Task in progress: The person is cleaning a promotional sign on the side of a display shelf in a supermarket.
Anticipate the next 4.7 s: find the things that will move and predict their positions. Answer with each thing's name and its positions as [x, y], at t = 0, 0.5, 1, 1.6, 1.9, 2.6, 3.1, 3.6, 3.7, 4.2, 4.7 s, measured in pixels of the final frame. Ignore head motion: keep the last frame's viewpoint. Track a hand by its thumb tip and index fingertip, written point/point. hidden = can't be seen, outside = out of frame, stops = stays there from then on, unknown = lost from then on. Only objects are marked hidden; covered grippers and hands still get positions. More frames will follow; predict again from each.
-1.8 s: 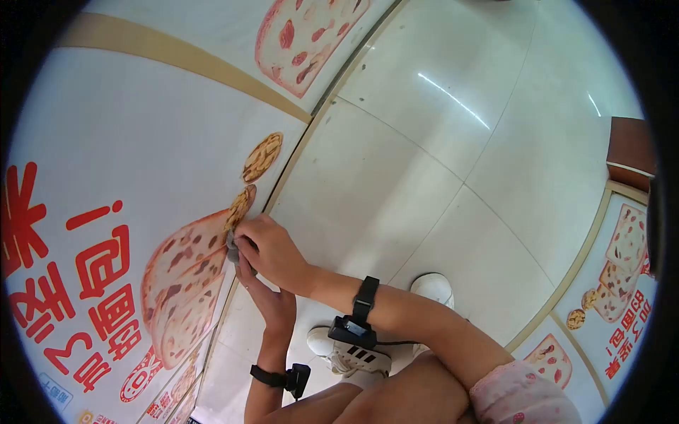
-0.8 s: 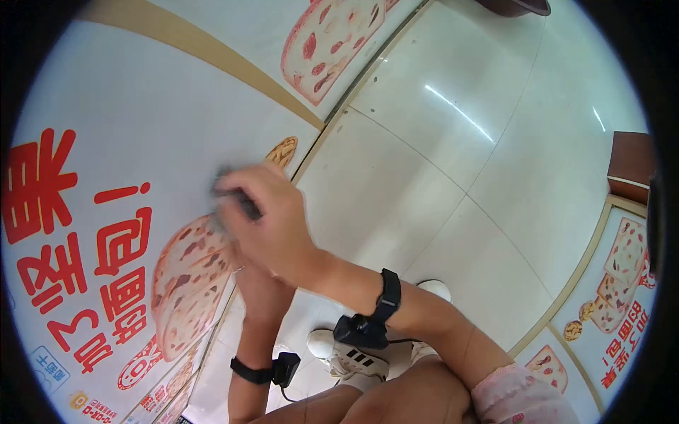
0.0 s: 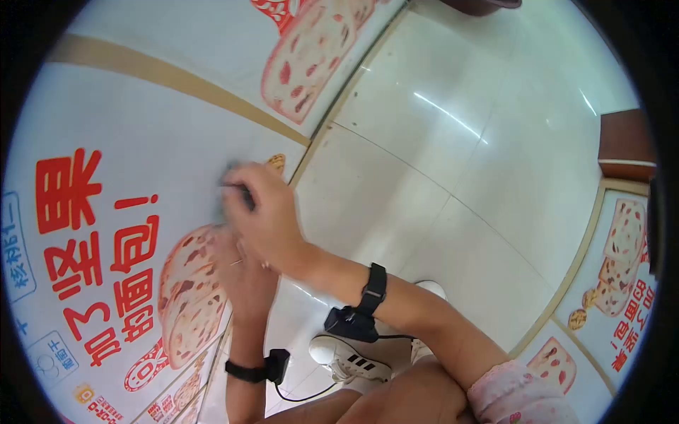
gray cleaning cloth: [231, 194] [212, 158] [259, 194] [273, 190] [270, 200] [270, 197] [213, 182] [238, 197] [203, 203] [184, 269] [95, 209]
left hand: [244, 246]/[214, 231] [250, 220]/[237, 189] [269, 248]/[257, 224] [274, 241]/[268, 217] [272, 248]/[268, 223] [274, 246]/[271, 219] [242, 249]/[215, 222] [236, 254]/[216, 227] [199, 261]/[163, 239] [211, 294]/[184, 284] [160, 281]/[101, 282]
right hand: [195, 201]/[198, 191] [242, 186]/[241, 144] [227, 268]/[226, 215] [266, 208]/[287, 175] [268, 200]/[286, 171] [272, 193]/[284, 172] [199, 247]/[200, 164] [233, 224]/[244, 160] [185, 243]/[188, 151] [224, 291]/[189, 272] [97, 222]/[42, 161]

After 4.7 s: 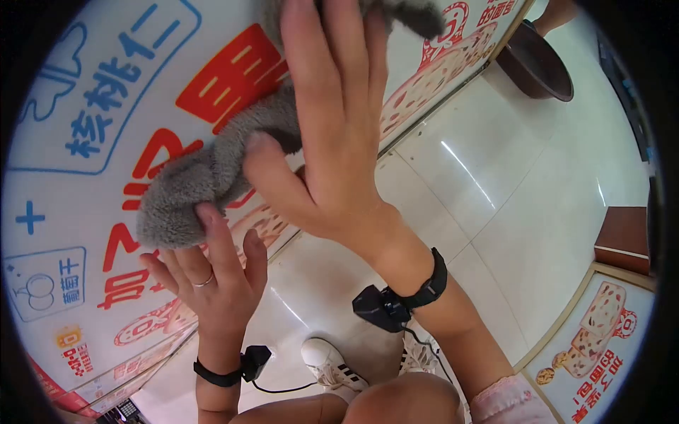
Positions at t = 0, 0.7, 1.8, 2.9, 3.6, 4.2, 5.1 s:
gray cleaning cloth: [249, 132] [228, 264] [207, 283] [281, 249] [303, 216] [259, 278] [246, 290]
left hand: [244, 238]/[197, 212] [247, 291]/[241, 274] [241, 300]/[222, 290] [284, 285]/[285, 264] [293, 272]/[294, 249] [267, 307]/[261, 286] [248, 325]/[236, 305]
right hand: [254, 147]/[269, 37] [266, 273]/[255, 268] [244, 297]/[225, 298] [307, 259]/[302, 258] [315, 227]/[310, 215] [282, 283]/[270, 274] [264, 297]/[255, 290]

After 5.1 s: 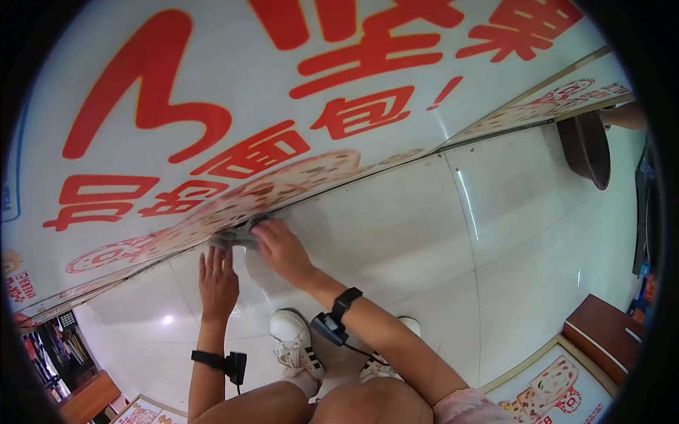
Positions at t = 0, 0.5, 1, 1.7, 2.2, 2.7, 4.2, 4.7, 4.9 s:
gray cleaning cloth: [239, 235] [292, 219] [342, 194] [310, 189] [356, 203] [323, 211] [220, 204] [157, 258] [159, 246]
left hand: [226, 274]/[221, 248] [265, 256]/[269, 227] [288, 247]/[296, 218] [289, 248]/[294, 221] [306, 260]/[315, 231] [281, 256]/[273, 249] [218, 218]/[217, 214] [112, 273]/[100, 275] [173, 249]/[158, 247]
right hand: [258, 250]/[251, 239] [328, 225]/[332, 215] [387, 181]/[392, 179] [332, 190]/[342, 178] [401, 197]/[400, 196] [393, 193]/[392, 187] [241, 257]/[246, 214] [199, 298]/[183, 268] [207, 273]/[185, 257]

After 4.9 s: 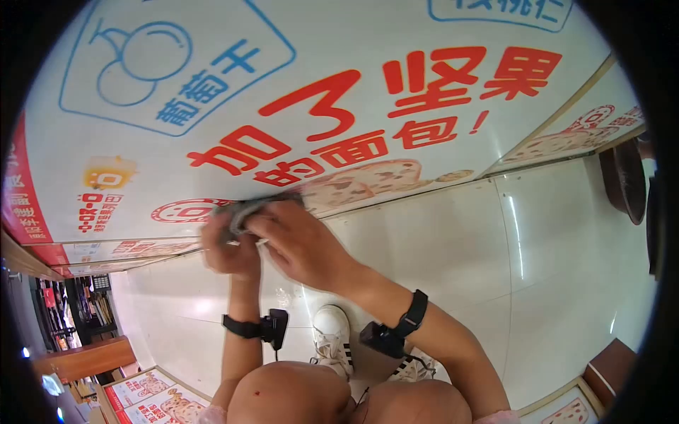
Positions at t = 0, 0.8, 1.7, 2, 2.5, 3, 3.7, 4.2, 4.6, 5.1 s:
gray cleaning cloth: [246, 214] [245, 232] [372, 25] [504, 134] [507, 112] [634, 129] hidden hidden hidden hidden
left hand: [254, 221]/[244, 216] [236, 230]/[229, 231] [285, 49]/[254, 8] [492, 171]/[523, 158] [462, 97]/[553, 48] unknown
right hand: [285, 243]/[271, 225] [265, 254]/[252, 245] [336, 153]/[370, 84] [450, 171]/[500, 147] [507, 169]/[535, 152] unknown

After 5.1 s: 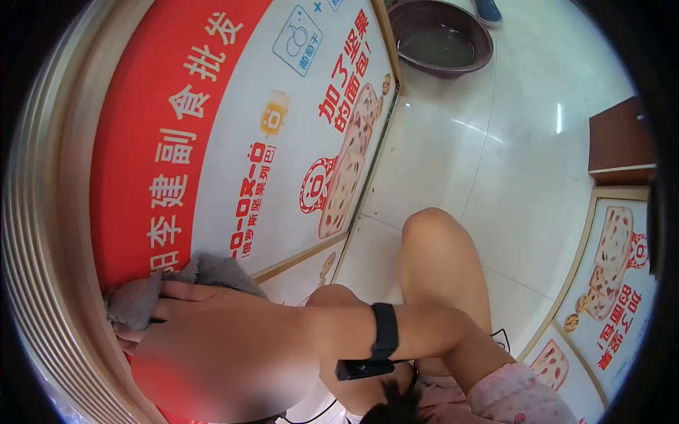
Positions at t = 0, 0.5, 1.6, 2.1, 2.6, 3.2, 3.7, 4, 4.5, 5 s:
gray cleaning cloth: [186, 280] [236, 203] [306, 295] [350, 269] [309, 283] [352, 218] [354, 223] [355, 230] stops
left hand: [216, 354]/[209, 344] [213, 351]/[218, 334] [302, 312]/[290, 315] [340, 296]/[344, 297] [306, 305]/[301, 313] [335, 266]/[339, 266] stops
right hand: [206, 390]/[133, 332] [227, 139]/[271, 65] [242, 292]/[218, 274] [340, 267]/[331, 239] [299, 266]/[297, 234] [355, 180]/[366, 164] [350, 201]/[364, 178] [352, 192]/[365, 172] stops

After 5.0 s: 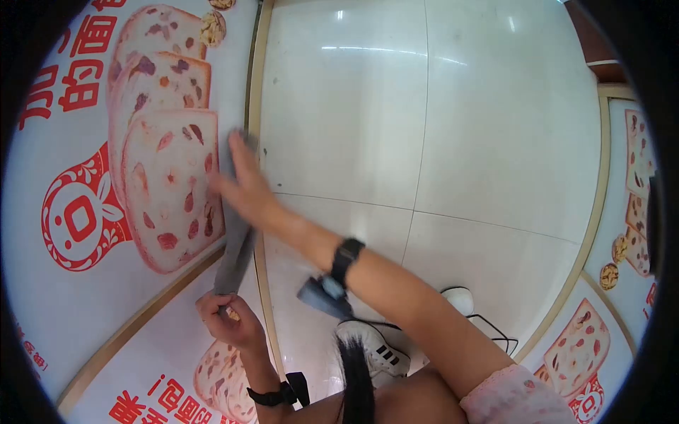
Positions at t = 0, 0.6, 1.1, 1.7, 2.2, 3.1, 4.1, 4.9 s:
gray cleaning cloth: [238, 233] [244, 273] [236, 279] [241, 240] [242, 264] [255, 200] [118, 145] hidden
left hand: [227, 294]/[223, 296] [239, 309]/[232, 311] [240, 318]/[236, 320] [232, 310]/[226, 314] [237, 296]/[230, 298] [256, 290]/[254, 292] [99, 299]/[77, 305] unknown
right hand: [215, 164]/[240, 125] [259, 243]/[246, 220] [238, 243]/[223, 233] [242, 187]/[239, 174] [243, 216]/[237, 206] [279, 132]/[280, 120] [101, 53]/[130, 40] unknown

